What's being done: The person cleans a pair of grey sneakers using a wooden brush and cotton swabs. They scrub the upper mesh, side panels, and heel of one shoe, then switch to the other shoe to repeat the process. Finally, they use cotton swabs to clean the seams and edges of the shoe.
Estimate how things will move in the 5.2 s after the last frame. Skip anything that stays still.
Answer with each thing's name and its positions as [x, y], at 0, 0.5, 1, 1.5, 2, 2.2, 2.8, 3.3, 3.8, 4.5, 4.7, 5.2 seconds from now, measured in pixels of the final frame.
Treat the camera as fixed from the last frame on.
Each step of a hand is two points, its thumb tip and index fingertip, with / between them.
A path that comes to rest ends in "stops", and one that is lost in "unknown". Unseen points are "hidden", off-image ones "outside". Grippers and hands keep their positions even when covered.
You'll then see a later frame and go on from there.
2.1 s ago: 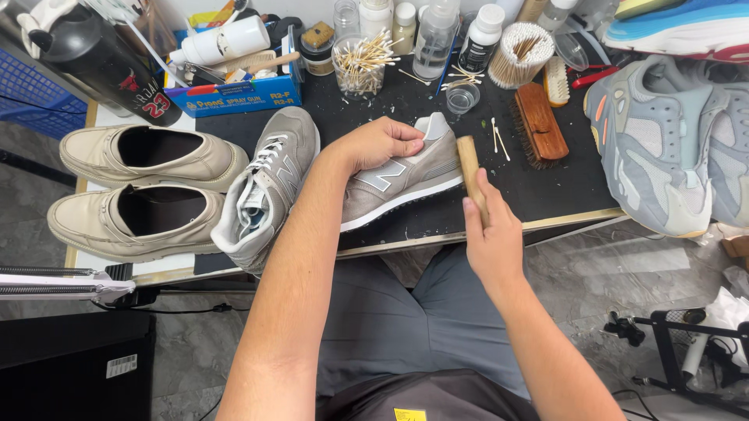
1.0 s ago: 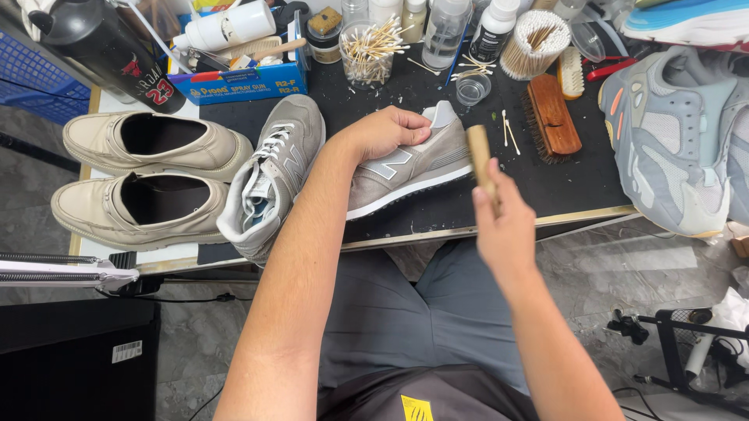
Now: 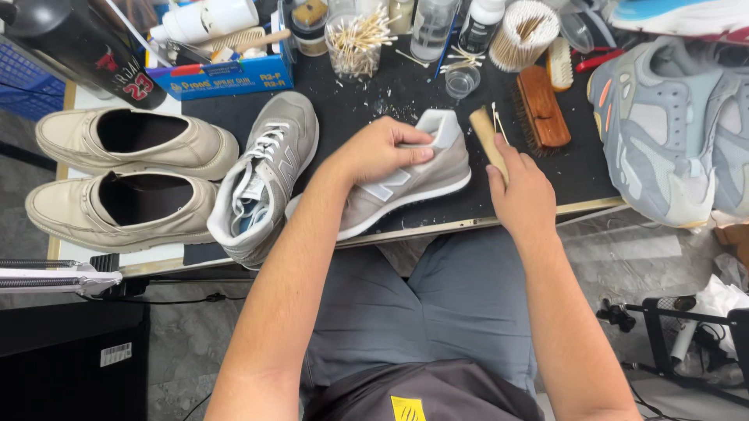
grey New Balance sneaker: [396, 184] [386, 190] [383, 197] [393, 198] [401, 193] [396, 194] [400, 207] [393, 204] [385, 160] [353, 114] stops
left hand: [429, 154]/[436, 140] [442, 187]/[445, 163] [440, 204]/[447, 179] [378, 236]/[354, 177] [360, 221]/[371, 181] [359, 227]/[368, 185] [365, 237]/[373, 202] [355, 239]/[351, 199] [330, 113]/[303, 81] [325, 149]/[316, 163] unknown
right hand: [489, 167]/[500, 134] [486, 126]/[445, 132] [488, 145]/[462, 151] [488, 141]/[446, 150] [471, 167]/[463, 143] [449, 183]/[456, 147] [403, 234]/[408, 193] [446, 208]/[458, 157] [460, 197]/[461, 201] [408, 223]/[405, 220] [449, 169]/[452, 161] [471, 174]/[483, 143]

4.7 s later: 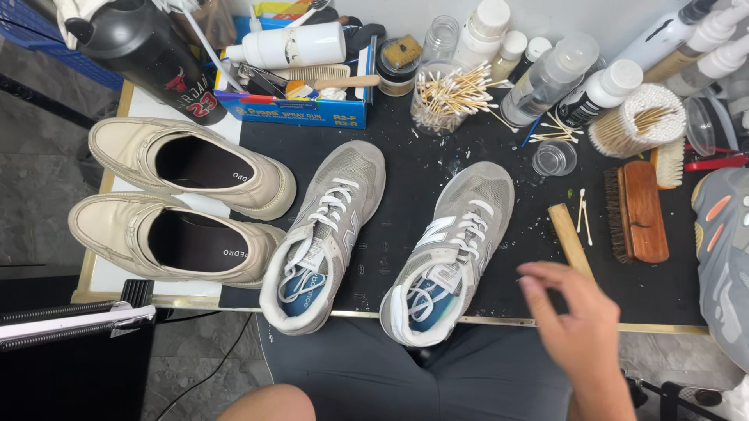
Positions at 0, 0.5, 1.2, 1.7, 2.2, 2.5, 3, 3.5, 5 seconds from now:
grey New Balance sneaker: [452, 254] [452, 254] [433, 241] [434, 235] [430, 227] [425, 224] [425, 222] [433, 225] [459, 225]
long light wooden brush: [578, 262] [570, 263] [501, 267] [504, 239] [496, 270] [471, 290] [485, 261] [508, 249] [488, 301]
right hand: [526, 284]/[530, 272] [542, 280]/[564, 251] [496, 273]/[502, 237] [500, 249]/[506, 230] [474, 285]/[478, 255] [449, 302]/[444, 275] [446, 289]/[431, 270] [479, 268]/[469, 246] [442, 337]/[437, 312]

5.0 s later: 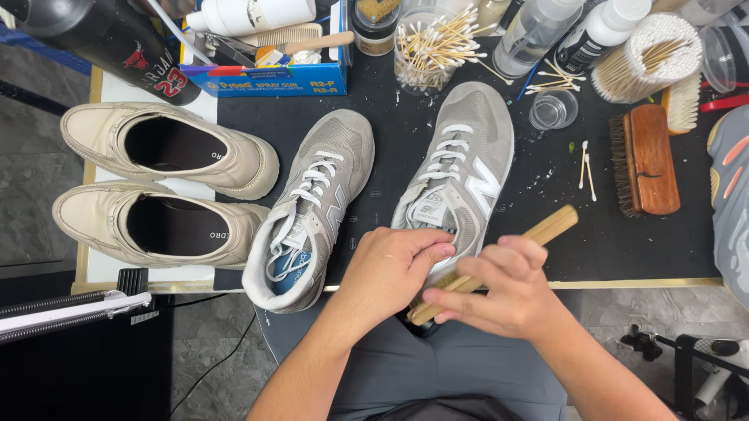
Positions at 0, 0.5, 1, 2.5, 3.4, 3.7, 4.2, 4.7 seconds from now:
grey New Balance sneaker: [456, 187] [449, 191] [446, 188] [431, 198] [421, 191] [424, 210] [436, 253] [441, 257]
long light wooden brush: [494, 265] [540, 224] [527, 231] [553, 184] [466, 248] [573, 200] [578, 200] [550, 229]
left hand: [449, 249]/[450, 240] [455, 247]/[454, 247] [444, 245]/[444, 241] [418, 245]/[412, 267] [410, 238]/[402, 259] [405, 258]/[386, 280] [417, 313]/[374, 301] [416, 314]/[369, 303]
right hand: [444, 306]/[437, 282] [470, 283]/[467, 250] [463, 284]/[459, 256] [481, 239]/[486, 196] [426, 298]/[416, 268] [501, 247]/[513, 193] [507, 257]/[509, 210] [495, 279]/[493, 237]

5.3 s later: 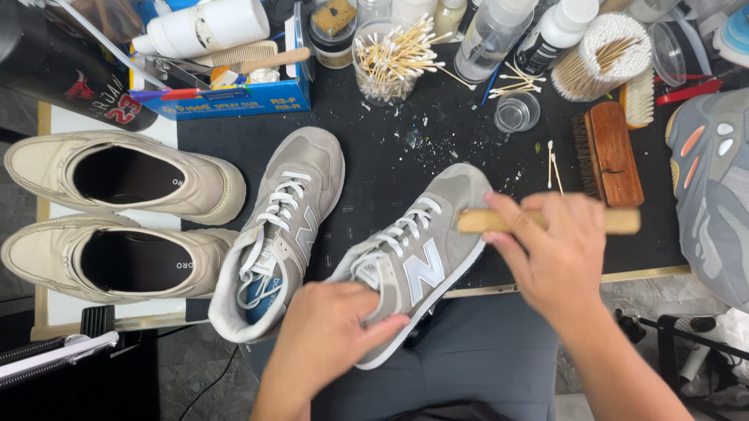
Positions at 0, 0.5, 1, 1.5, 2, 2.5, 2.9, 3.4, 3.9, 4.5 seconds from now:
grey New Balance sneaker: [410, 257] [404, 249] [405, 249] [404, 246] [406, 244] [402, 242] [399, 239] [405, 243] [403, 236] [398, 255]
long light wooden brush: [548, 221] [472, 276] [492, 249] [460, 280] [478, 250] [465, 275] [467, 233] [466, 278] [464, 221] [463, 217]
left hand: [402, 323]/[367, 320] [405, 321]/[368, 324] [408, 325]/[373, 326] [413, 317]/[372, 320] [415, 317]/[375, 320] [414, 314]/[373, 320] [424, 315]/[389, 319] [437, 314]/[415, 317] [451, 322]/[428, 289] [427, 253]/[426, 168]
right hand: [482, 244]/[488, 205] [460, 267]/[462, 224] [474, 251]/[481, 217] [452, 277]/[461, 242] [459, 256]/[465, 225] [453, 277]/[459, 237] [457, 244]/[459, 205] [459, 254]/[467, 216] [463, 193]/[465, 162] [458, 193]/[468, 157]

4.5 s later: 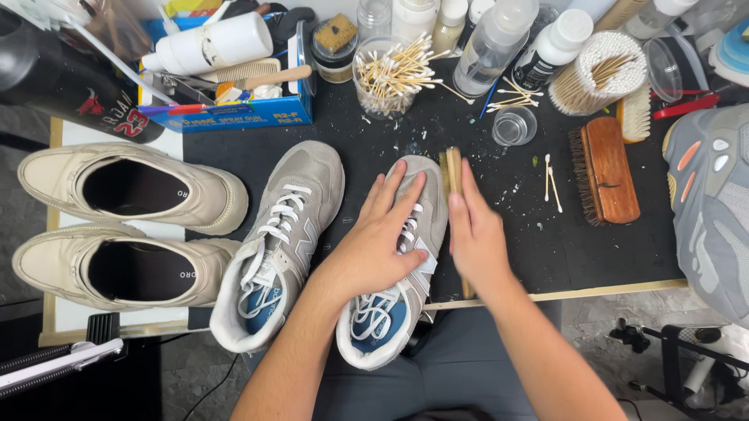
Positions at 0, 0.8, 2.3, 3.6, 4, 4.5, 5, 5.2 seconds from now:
grey New Balance sneaker: [396, 260] [408, 253] [415, 281] [393, 274] [395, 275] [404, 278] stops
long light wooden brush: [460, 222] [460, 195] [469, 277] [461, 221] [465, 210] [503, 170] [465, 223] [495, 216]
left hand: [424, 258]/[423, 175] [430, 246]/[413, 168] [414, 244]/[372, 170] [380, 196]/[404, 159] [394, 198]/[412, 166] [412, 205]/[419, 170] [407, 202]/[415, 167] [414, 200]/[418, 161]
right hand: [454, 199]/[465, 163] [450, 173]/[451, 140] [465, 247]/[467, 212] [444, 232]/[423, 195] [431, 242]/[404, 234] [451, 208]/[434, 192] [427, 260]/[403, 242] [441, 252]/[421, 217]

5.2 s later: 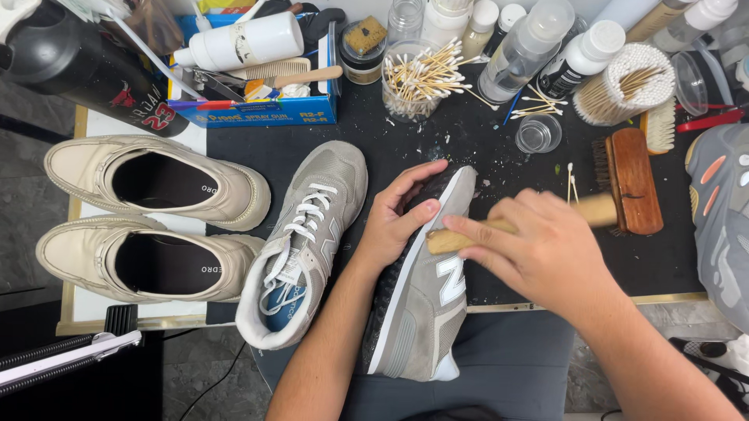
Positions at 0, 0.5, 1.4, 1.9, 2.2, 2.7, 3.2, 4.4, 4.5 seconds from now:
grey New Balance sneaker: [424, 281] [429, 284] [434, 278] [449, 235] [455, 232] stops
long light wooden brush: [522, 225] [533, 267] [504, 339] [535, 316] [525, 329] [525, 333] [521, 338] [518, 315] [527, 332]
left hand: [438, 205]/[443, 167] [456, 207]/[462, 171] [453, 201]/[452, 155] [412, 167]/[397, 113] [419, 163]/[411, 118] stops
right hand: [465, 258]/[447, 222] [469, 286]/[454, 248] [495, 358]/[478, 290] [520, 339]/[512, 280] [510, 340]/[504, 287] [507, 347]/[503, 292] [510, 354]/[504, 303] [514, 338]/[500, 284] [517, 348]/[507, 294]

